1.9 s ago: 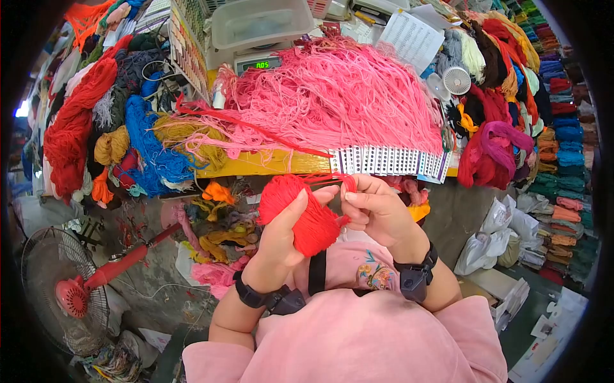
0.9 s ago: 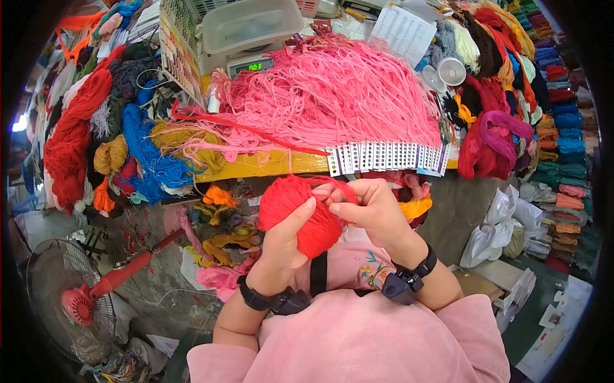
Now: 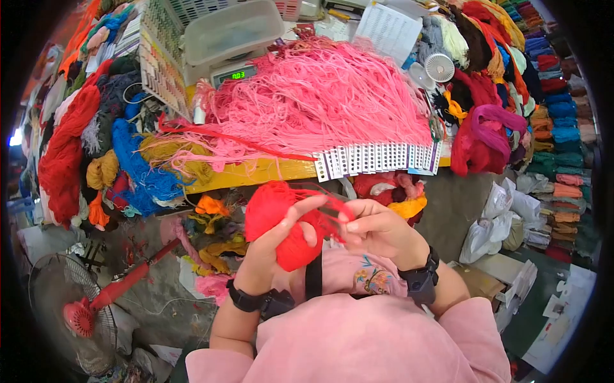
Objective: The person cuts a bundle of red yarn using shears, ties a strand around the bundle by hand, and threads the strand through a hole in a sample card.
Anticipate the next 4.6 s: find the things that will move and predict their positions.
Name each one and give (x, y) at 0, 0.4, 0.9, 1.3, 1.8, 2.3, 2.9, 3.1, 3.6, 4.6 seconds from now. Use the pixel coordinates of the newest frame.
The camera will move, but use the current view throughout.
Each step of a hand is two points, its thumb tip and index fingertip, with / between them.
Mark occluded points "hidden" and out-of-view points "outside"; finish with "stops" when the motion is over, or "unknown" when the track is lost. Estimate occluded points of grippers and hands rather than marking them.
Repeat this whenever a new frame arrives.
red yarn bundle: (284, 222) (254, 191) (274, 170) (309, 166) (310, 157) (315, 153) (258, 171) (193, 173) (256, 198) (466, 266)
thin lock of red yarn strands: (338, 205) (368, 168) (415, 122) (392, 153) (389, 154) (382, 157) (268, 168) (234, 157) (247, 141) (247, 141)
left hand: (295, 211)/(315, 212) (206, 184)/(206, 187) (271, 157)/(277, 158) (327, 167)/(325, 171) (324, 156)/(325, 160) (323, 153)/(328, 154) (234, 142)/(235, 152) (154, 141)/(161, 143) unknown
right hand: (350, 224)/(343, 222) (429, 136)/(428, 133) (387, 135)/(385, 133) (338, 159)/(340, 152) (337, 164)/(335, 152) (334, 162)/(336, 157) (330, 164)/(333, 151) (327, 165)/(331, 151) unknown

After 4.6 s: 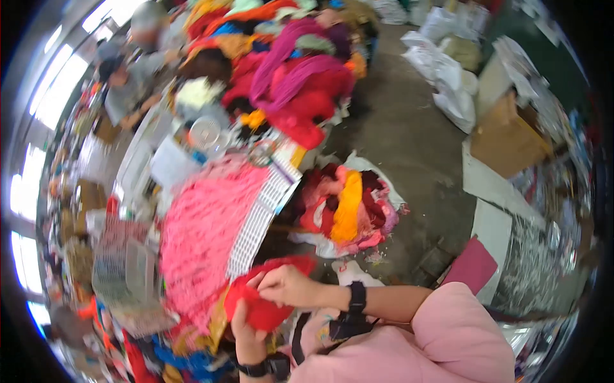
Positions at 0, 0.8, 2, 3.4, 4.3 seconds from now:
red yarn bundle: (261, 302) (229, 333) (213, 346) (212, 340) (210, 350)
left hand: (244, 296)/(258, 277) (222, 325)/(238, 309) (212, 340)/(214, 329) (212, 334)/(215, 326) (200, 342)/(208, 330)
right hand: (262, 293)/(261, 296) (246, 322)/(244, 321) (213, 334)/(213, 336) (215, 336)/(217, 337) (211, 343)/(210, 341)

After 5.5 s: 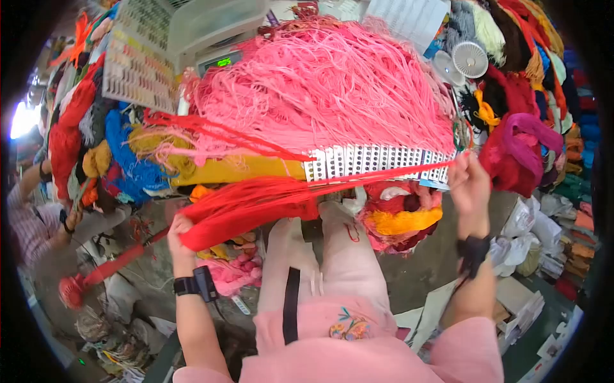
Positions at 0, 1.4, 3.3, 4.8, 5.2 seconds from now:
red yarn bundle: (240, 211) (300, 154) (377, 284) (232, 320) (230, 311)
thin lock of red yarn strands: (384, 174) (393, 142) (349, 261) hidden hidden
left hand: (176, 215)/(173, 222) (316, 154)/(316, 158) (258, 283)/(285, 253) (246, 321)/(263, 317) (247, 316)/(268, 308)
right hand: (478, 158)/(475, 160) (338, 170)/(337, 156) (302, 293)/(305, 296) (271, 339)/(267, 336) (284, 327)/(275, 327)

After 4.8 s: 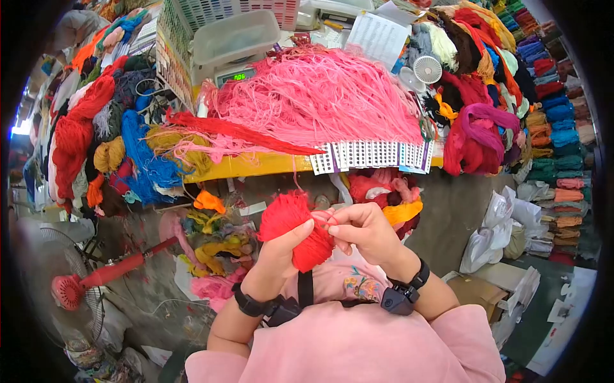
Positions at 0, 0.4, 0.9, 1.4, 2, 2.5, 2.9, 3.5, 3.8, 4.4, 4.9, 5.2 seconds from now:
red yarn bundle: (294, 228) (289, 225) (295, 227) (293, 228) (301, 228) (308, 236) (307, 234) (310, 234) (308, 228) (305, 219) (310, 185) (262, 190)
thin lock of red yarn strands: (326, 218) (324, 209) (325, 211) (328, 220) (333, 221) (344, 217) (341, 219) (344, 210) (344, 206) (345, 199) (355, 200) (383, 139)
left hand: (308, 222)/(322, 216) (307, 221)/(321, 215) (307, 219)/(324, 210) (312, 218)/(325, 215) (315, 219)/(325, 213) (297, 222)/(326, 218) (299, 223)/(328, 221) (308, 224)/(334, 214) (304, 222)/(328, 208) (317, 210)/(325, 200) (322, 183)/(324, 194) (205, 192)/(200, 196)
right hand: (333, 228)/(327, 230) (342, 213)/(334, 217) (329, 224)/(326, 229) (333, 228)/(327, 232) (330, 234)/(326, 236) (338, 235)/(326, 224) (338, 243)/(328, 237) (342, 221)/(329, 219) (332, 224)/(324, 218) (340, 214)/(338, 212) (379, 205)/(380, 206) (445, 118)/(444, 121)

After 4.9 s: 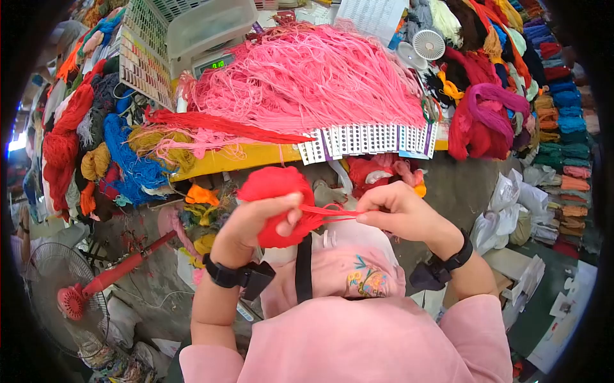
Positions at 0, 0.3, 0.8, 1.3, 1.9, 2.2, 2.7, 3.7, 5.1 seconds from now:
red yarn bundle: (276, 196) (245, 186) (289, 140) (306, 140) (304, 137) (309, 133) (263, 149) (249, 191) (251, 237)
thin lock of red yarn strands: (332, 212) (376, 125) (397, 100) (381, 112) (380, 115) (378, 113) (293, 139) hidden hidden
white punched sample card: (307, 148) (307, 148) (307, 148) (323, 144) (321, 146) (317, 148) (313, 147) (306, 148) (306, 148)
left hand: (292, 192)/(294, 205) (185, 194)/(180, 199) (295, 131)/(299, 131) (322, 140)/(323, 143) (317, 136)/(317, 138) (316, 131)/(321, 130) (247, 130)/(249, 137) (234, 179)/(268, 162) (272, 239)/(286, 221)
right hand: (362, 219)/(363, 220) (450, 101)/(449, 105) (359, 121)/(357, 119) (333, 142)/(333, 129) (332, 145)/(331, 133) (334, 140)/(332, 132) (324, 144)/(326, 131) (275, 185)/(270, 188) (284, 242)/(279, 242)

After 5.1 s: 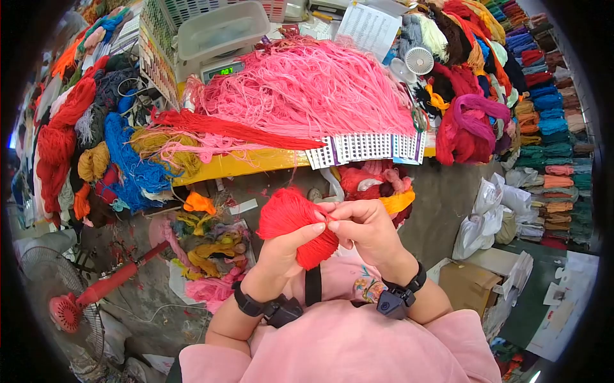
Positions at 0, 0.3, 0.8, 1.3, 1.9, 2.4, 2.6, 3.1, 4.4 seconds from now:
red yarn bundle: (296, 224) (291, 223) (291, 225) (287, 221) (284, 220) (292, 225) (294, 224) (295, 218) (248, 163)
thin lock of red yarn strands: (327, 217) (326, 215) (321, 211) (317, 210) (315, 210) (329, 207) (332, 202) (334, 204) (400, 140)
left hand: (318, 223)/(328, 207) (316, 223)/(325, 212) (302, 222)/(314, 208) (300, 213)/(313, 208) (301, 214)/(314, 204) (303, 219)/(317, 209) (297, 213)/(316, 203) (305, 212)/(321, 196) (226, 150)/(235, 144)
right hand: (332, 224)/(328, 224) (334, 222)/(328, 224) (334, 215)/(327, 214) (329, 216)/(318, 215) (322, 221)/(319, 221) (340, 217)/(334, 216) (342, 211)/(332, 212) (328, 214)/(320, 210) (453, 107)/(450, 106)

